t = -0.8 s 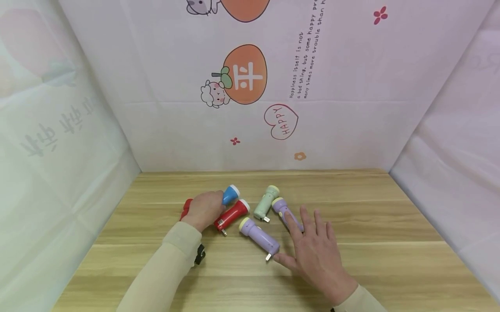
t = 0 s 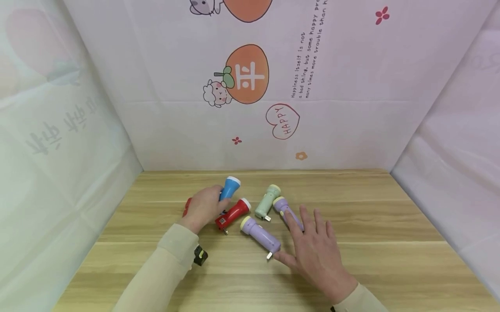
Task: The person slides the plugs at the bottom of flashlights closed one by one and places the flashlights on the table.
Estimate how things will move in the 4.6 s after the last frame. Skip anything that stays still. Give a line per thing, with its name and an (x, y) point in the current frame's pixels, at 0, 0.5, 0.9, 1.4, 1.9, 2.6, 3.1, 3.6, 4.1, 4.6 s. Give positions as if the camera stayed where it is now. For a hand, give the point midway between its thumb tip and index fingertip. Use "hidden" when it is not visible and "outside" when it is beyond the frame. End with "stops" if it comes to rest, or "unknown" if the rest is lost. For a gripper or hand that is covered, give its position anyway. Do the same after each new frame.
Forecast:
blue flashlight with white rim: (227, 193) (232, 200) (238, 204) (246, 210) (252, 213) (257, 216) stops
left hand: (232, 200) (238, 204) (244, 206) (253, 211) (260, 213) (265, 216) stops

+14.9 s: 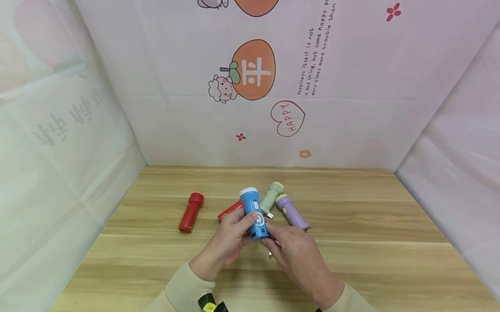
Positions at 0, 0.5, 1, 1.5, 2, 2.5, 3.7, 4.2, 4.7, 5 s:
blue flashlight with white rim: (255, 214) (254, 214) (254, 213) (254, 213) (249, 210) (230, 201) (210, 209) (208, 212) stops
left hand: (263, 210) (263, 210) (263, 210) (263, 213) (258, 209) (237, 199) (213, 214) (212, 217) stops
right hand: (266, 233) (265, 234) (266, 234) (266, 234) (270, 232) (277, 229) stops

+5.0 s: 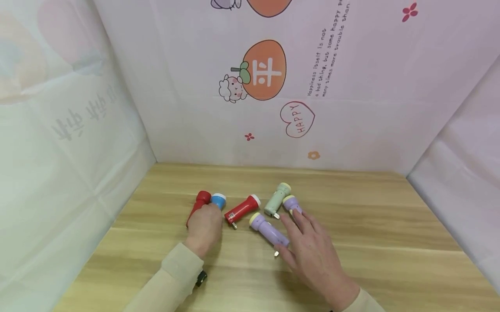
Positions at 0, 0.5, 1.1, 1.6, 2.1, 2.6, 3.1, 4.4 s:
left hand: (219, 218) (227, 217) (245, 205) (246, 206) (246, 213) (246, 213) (244, 210) (252, 206)

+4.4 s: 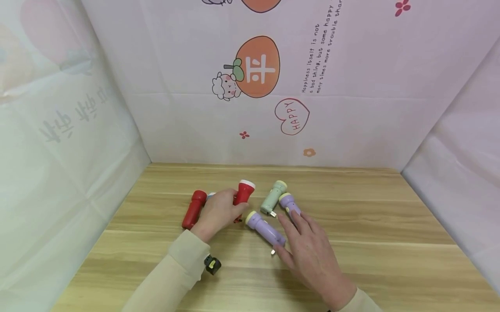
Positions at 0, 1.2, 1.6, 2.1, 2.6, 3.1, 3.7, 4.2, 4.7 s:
red flashlight with white rim: (241, 200) (255, 209) (258, 210) (257, 210) (259, 211) (261, 213) stops
left hand: (248, 205) (265, 208) (266, 208) (266, 207) (266, 207) (270, 210) stops
right hand: (283, 231) (279, 231) (276, 231) (271, 232) stops

